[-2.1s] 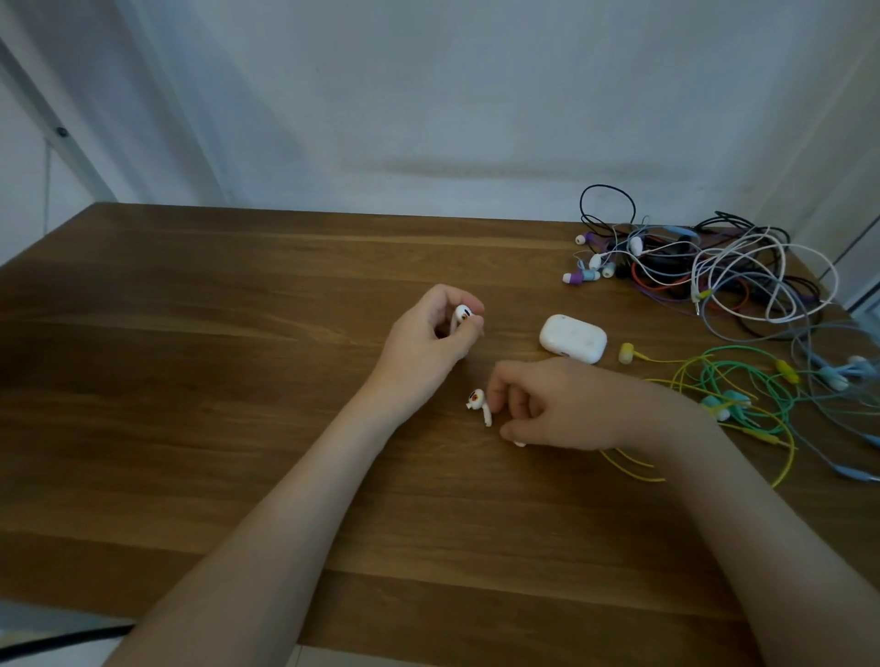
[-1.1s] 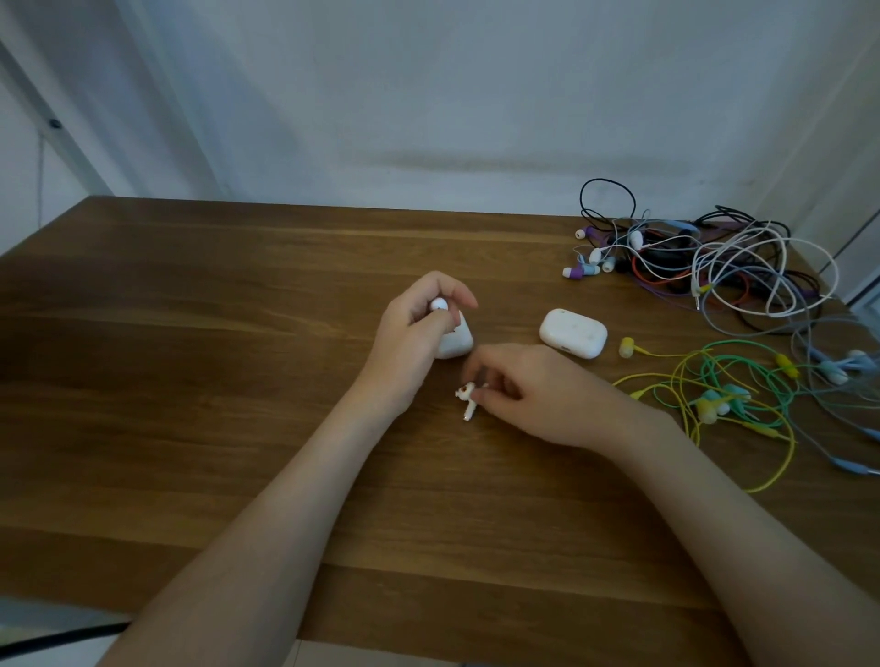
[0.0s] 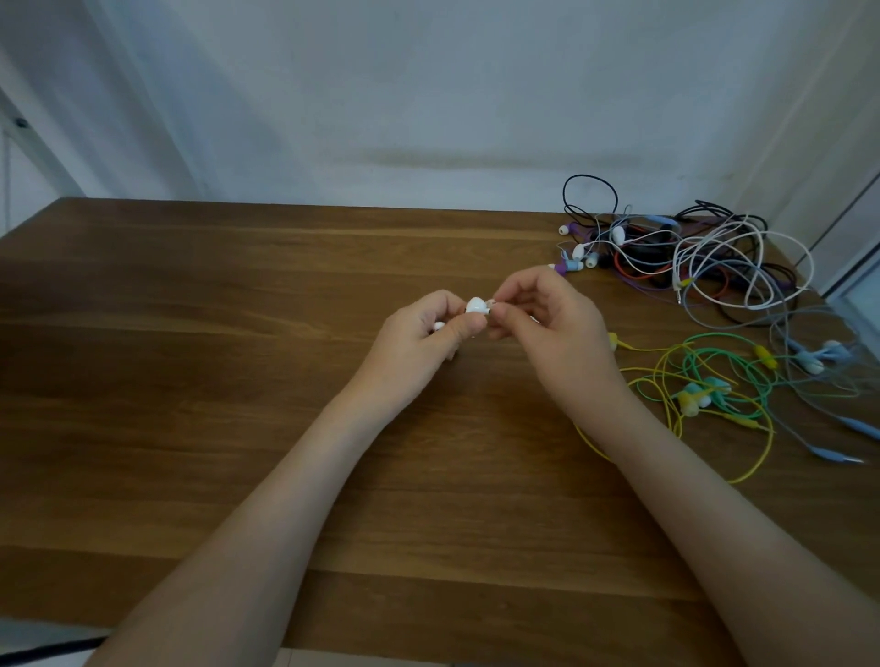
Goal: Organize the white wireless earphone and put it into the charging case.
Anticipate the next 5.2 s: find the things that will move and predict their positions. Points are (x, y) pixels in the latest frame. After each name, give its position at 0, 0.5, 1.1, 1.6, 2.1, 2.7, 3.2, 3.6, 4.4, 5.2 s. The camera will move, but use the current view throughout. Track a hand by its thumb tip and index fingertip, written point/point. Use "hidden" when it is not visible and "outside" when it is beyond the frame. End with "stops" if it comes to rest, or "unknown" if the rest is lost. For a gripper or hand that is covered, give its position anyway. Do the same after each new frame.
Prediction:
white wireless earbud: (477, 308) (479, 310) (479, 309) (482, 311) (483, 314) (480, 317) (481, 315) (481, 308) (501, 318) (527, 293)
white charging case with cartoon sticker: (421, 313) (421, 313) (421, 313) (421, 313) (421, 313) (421, 313) (421, 313) (425, 317) (433, 323) (477, 332)
left hand: (483, 309)/(472, 332) (484, 305)/(478, 333) (477, 307)/(472, 332) (481, 306)/(477, 334) (480, 309)/(479, 334) (480, 316)/(471, 336) (480, 314)/(479, 337) (476, 305)/(482, 326) (462, 333)/(430, 297) (484, 313)/(482, 339)
right hand: (492, 307)/(496, 293) (497, 303)/(483, 296) (494, 305)/(502, 282) (496, 300)/(514, 278) (496, 303)/(511, 282) (494, 312)/(519, 290) (495, 311)/(516, 287) (498, 301)/(493, 280) (505, 285)/(488, 298) (535, 270)/(508, 287)

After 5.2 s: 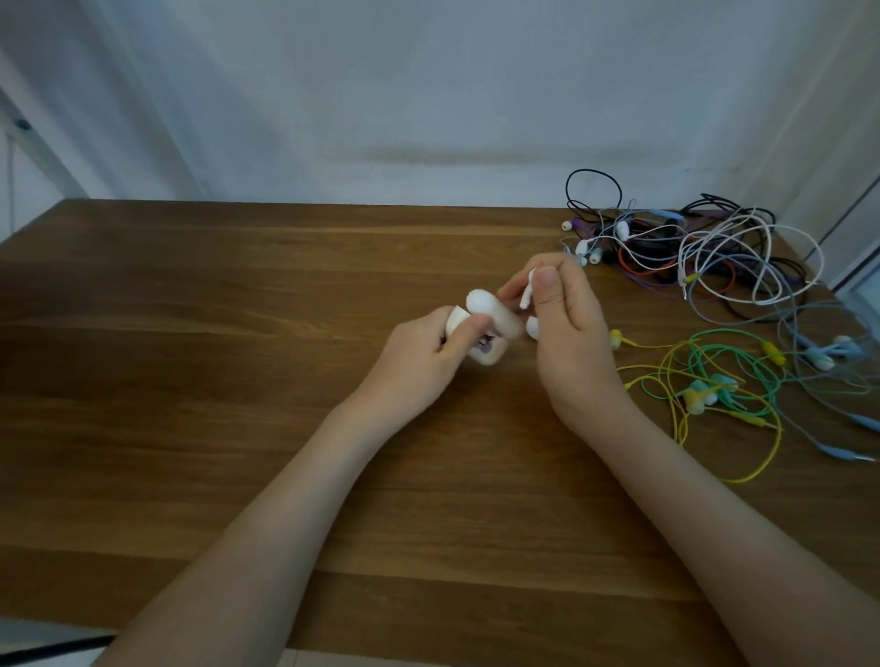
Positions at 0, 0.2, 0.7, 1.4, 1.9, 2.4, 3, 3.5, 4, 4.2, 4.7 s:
white wireless earbud: (528, 290) (527, 287) (524, 300) (508, 289) (504, 296) (511, 311) (477, 312) (486, 317) hidden hidden hidden
white wireless earbud: hidden hidden hidden hidden hidden hidden hidden hidden hidden (451, 337) (530, 266)
white charging case with cartoon sticker: (478, 330) (469, 301) (480, 313) (476, 309) (482, 314) (488, 316) (475, 319) (478, 323) (458, 275) (458, 276) (486, 307)
left hand: (486, 311)/(484, 337) (476, 307)/(474, 305) (475, 324)/(474, 300) (481, 318)/(477, 300) (477, 327)/(476, 302) (477, 331)/(477, 304) (480, 321)/(484, 301) (482, 326)/(490, 307) (453, 279)/(460, 270) (450, 280)/(466, 269) (481, 310)/(481, 307)
right hand: (537, 267)/(510, 285) (540, 262)/(517, 275) (534, 269)/(517, 283) (502, 295)/(497, 270) (509, 289)/(515, 284) (510, 288)/(518, 297) (482, 313)/(480, 306) (488, 315)/(485, 307) (494, 303)/(500, 287) (444, 345)/(438, 325) (523, 268)/(518, 262)

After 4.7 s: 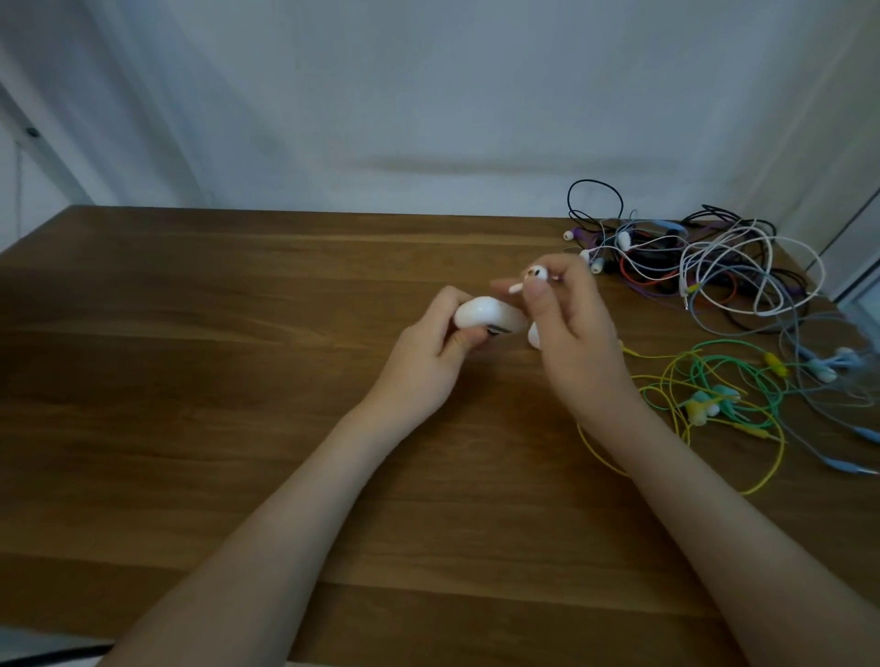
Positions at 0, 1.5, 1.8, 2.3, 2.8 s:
white wireless earbud: (532, 276) (509, 299) (505, 294) hidden hidden
white charging case with cartoon sticker: (488, 316) (491, 318) (488, 313) (477, 335) (532, 330)
plain white charging case: (535, 336) (535, 336) (535, 336) (535, 336) (604, 312)
left hand: (483, 320)/(483, 317) (487, 335)/(486, 306) (486, 331)/(481, 302) (477, 346)/(472, 315) (547, 344)/(526, 307)
right hand: (525, 279)/(520, 272) (512, 293)/(515, 309) (523, 293)/(522, 274) (485, 329)/(486, 284) (569, 322)/(572, 281)

